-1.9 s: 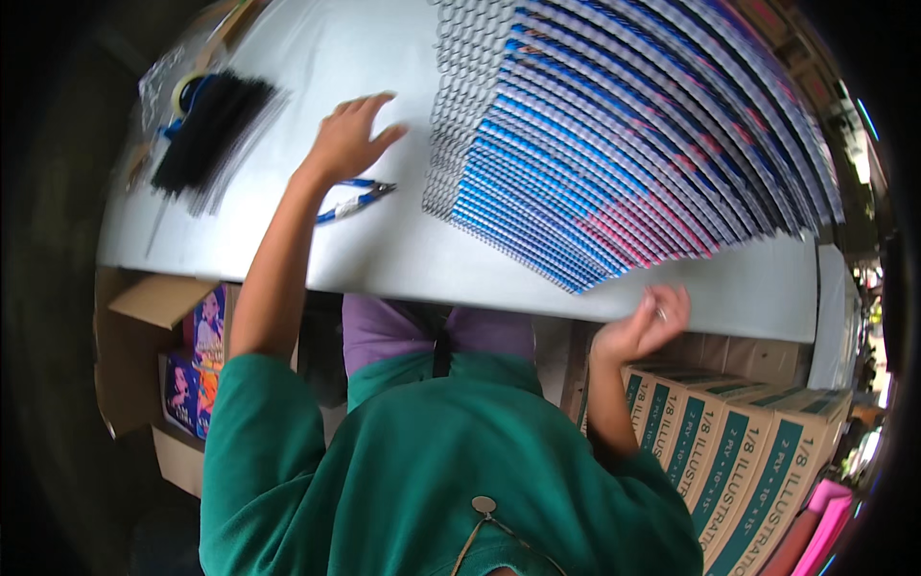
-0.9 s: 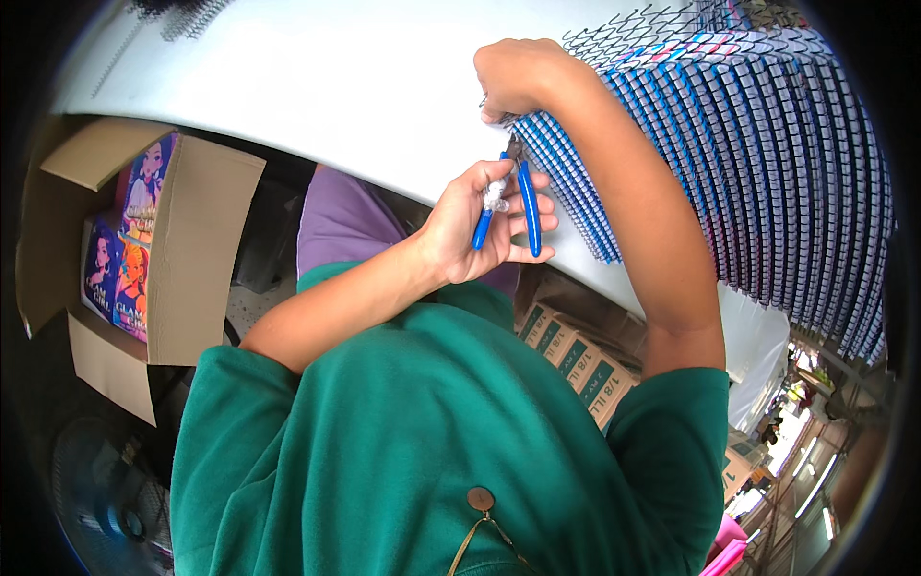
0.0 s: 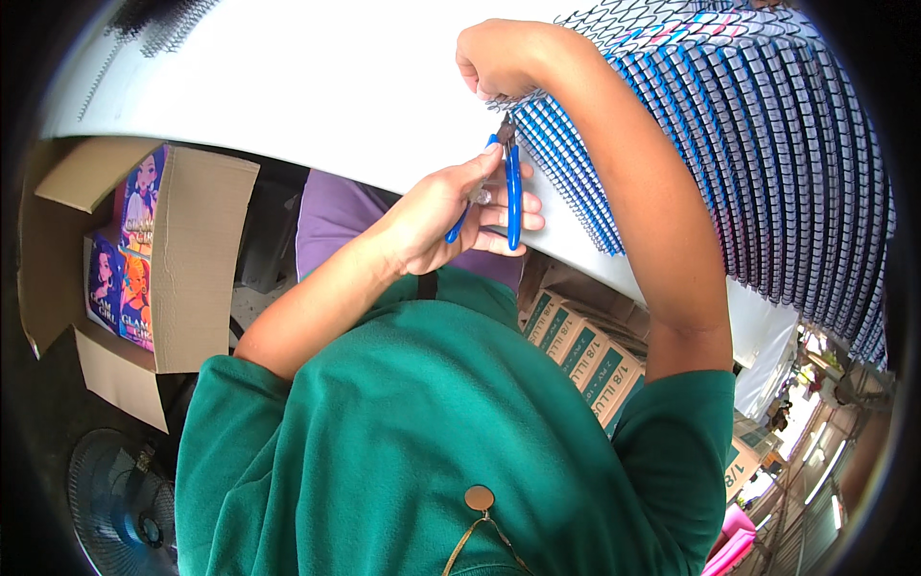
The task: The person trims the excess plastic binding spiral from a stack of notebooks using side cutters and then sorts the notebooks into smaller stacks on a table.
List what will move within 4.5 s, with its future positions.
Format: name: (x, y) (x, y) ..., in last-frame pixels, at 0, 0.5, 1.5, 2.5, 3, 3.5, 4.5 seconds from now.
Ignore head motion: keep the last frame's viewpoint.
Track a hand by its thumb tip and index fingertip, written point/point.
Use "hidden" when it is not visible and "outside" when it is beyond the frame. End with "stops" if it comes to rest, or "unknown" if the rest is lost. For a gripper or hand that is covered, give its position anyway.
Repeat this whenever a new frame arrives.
blue-handled side cutters: (501, 161) (489, 162) (524, 155) (534, 142) (529, 139) (542, 143) (571, 120)
bunch of black spiral ends: (504, 98) (511, 93) (529, 76) (543, 62) (543, 58) (550, 58) (582, 33)
left hand: (493, 140)/(535, 177) (491, 142)/(514, 184) (513, 121)/(545, 161) (524, 104)/(553, 156) (518, 111)/(555, 168) (532, 111)/(565, 171) (562, 75)/(598, 146)
right hand: (496, 91)/(487, 82) (489, 87)/(488, 84) (500, 80)/(494, 83) (537, 70)/(520, 65) (533, 67)/(534, 68) (542, 60)/(547, 60) (590, 44)/(559, 42)

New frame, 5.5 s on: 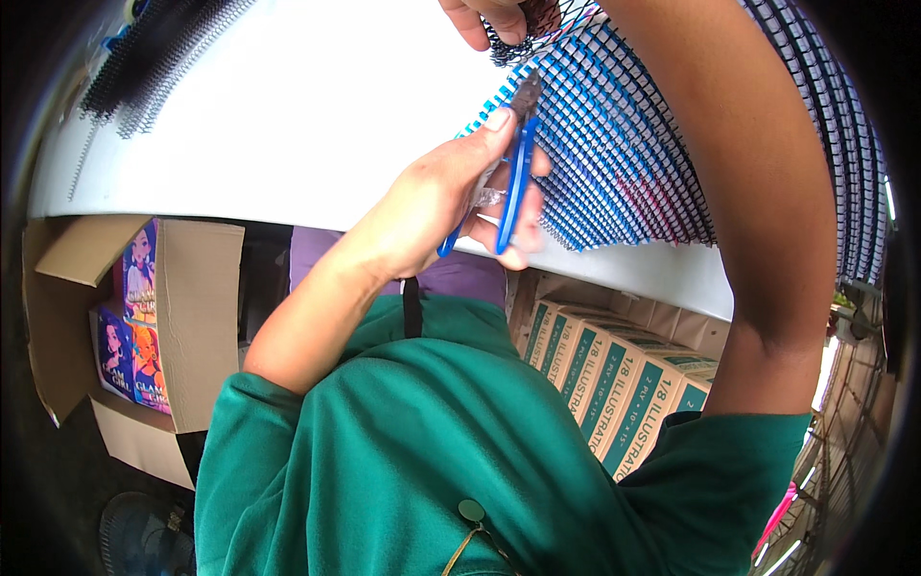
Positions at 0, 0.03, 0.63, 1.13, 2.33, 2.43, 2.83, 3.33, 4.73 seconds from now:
blue-handled side cutters: (517, 141) (521, 142) (528, 120) (552, 126) (572, 112) (584, 110) (588, 99) (592, 88) (509, 129)
bunch of black spiral ends: (524, 35) (524, 35) (519, 27) (561, 9) outside outside outside outside (739, 210)
left hand: (492, 97)/(540, 169) (494, 92)/(544, 164) (506, 80)/(554, 150) (531, 75)/(582, 153) (555, 61)/(602, 146) (564, 56)/(613, 142) (565, 47)/(611, 132) (558, 31)/(617, 122) (490, 115)/(547, 138)
right hand: (512, 46)/(478, 52) (512, 45)/(477, 51) (508, 33)/(470, 36) (489, 17)/(449, 16) outside outside outside outside (738, 217)/(745, 209)

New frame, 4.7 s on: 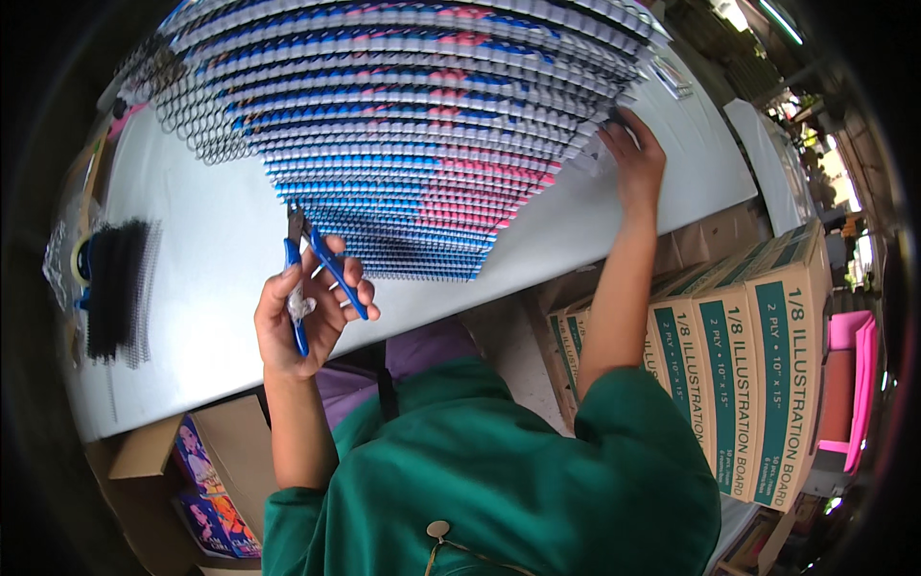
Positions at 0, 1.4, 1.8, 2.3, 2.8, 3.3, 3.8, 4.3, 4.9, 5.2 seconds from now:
blue-handled side cutters: (307, 259) (311, 225) (304, 222) (304, 228) (309, 234) (316, 242) (317, 247) (318, 260) (329, 253) (317, 267)
left hand: (286, 264)/(341, 240) (286, 229)/(338, 218) (282, 236)/(334, 225) (303, 238)/(320, 237) (312, 246)/(314, 238) (301, 248)/(322, 239) (311, 254)/(323, 244) (280, 254)/(348, 241) (309, 256)/(344, 252) (287, 260)/(348, 250)
right hand: (615, 126)/(620, 111) (475, 178)/(574, 116) (467, 181)/(583, 122) (463, 184)/(592, 127) (460, 193)/(606, 141) (458, 191)/(604, 145) (443, 208)/(614, 157) unknown

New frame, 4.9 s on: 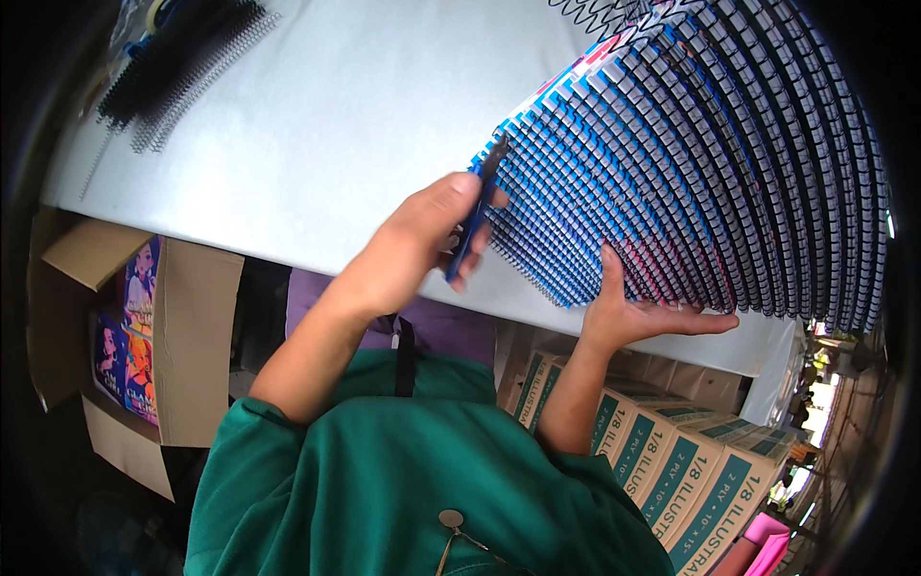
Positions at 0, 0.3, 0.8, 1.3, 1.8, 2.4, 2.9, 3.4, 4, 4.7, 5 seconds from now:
blue-handled side cutters: (484, 190) (470, 196) (465, 194) (469, 204) (461, 211) (455, 190) (454, 207) (457, 204) (454, 206) (435, 214) (440, 219)
left hand: (472, 179)/(489, 198) (448, 164)/(508, 203) (448, 172)/(489, 202) (454, 184)/(484, 210) (439, 176)/(493, 221) (463, 197)/(458, 199) (435, 181)/(478, 222) (437, 176)/(480, 216) (438, 176)/(476, 218) (420, 192)/(464, 225) (413, 188)/(476, 229)
right hand: (594, 246)/(733, 322) (588, 247)/(733, 325) (578, 255)/(725, 325) (570, 257)/(707, 321) stops

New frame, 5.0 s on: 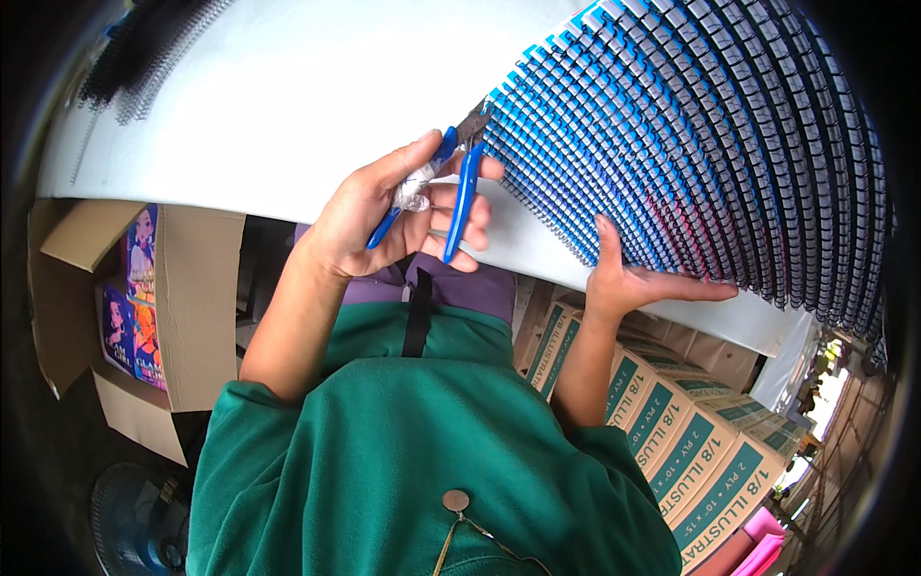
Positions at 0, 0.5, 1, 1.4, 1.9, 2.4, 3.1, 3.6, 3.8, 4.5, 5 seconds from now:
blue-handled side cutters: (453, 161) (454, 161) (446, 170) (455, 172) (438, 174) (453, 180) (435, 176) (433, 186) (434, 169) (422, 187) (430, 165)
left hand: (422, 127)/(496, 175) (421, 127)/(494, 177) (425, 138)/(481, 182) (441, 143)/(476, 188) (407, 141)/(476, 188) (434, 150)/(465, 196) (430, 157)/(451, 194) (416, 150)/(465, 199) (446, 175)/(424, 191) (409, 149)/(450, 201) (435, 166)/(412, 196)

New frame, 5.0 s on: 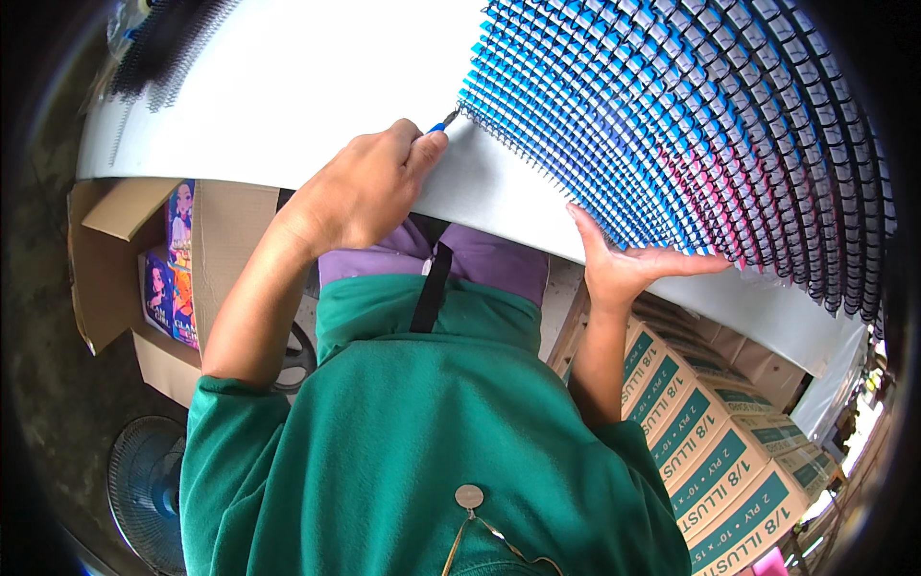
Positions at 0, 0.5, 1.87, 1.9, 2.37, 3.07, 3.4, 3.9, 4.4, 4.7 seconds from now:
blue-handled side cutters: (435, 132) (422, 154) hidden hidden hidden hidden hidden hidden hidden hidden
left hand: (435, 133)/(422, 166) (405, 112)/(458, 168) unknown

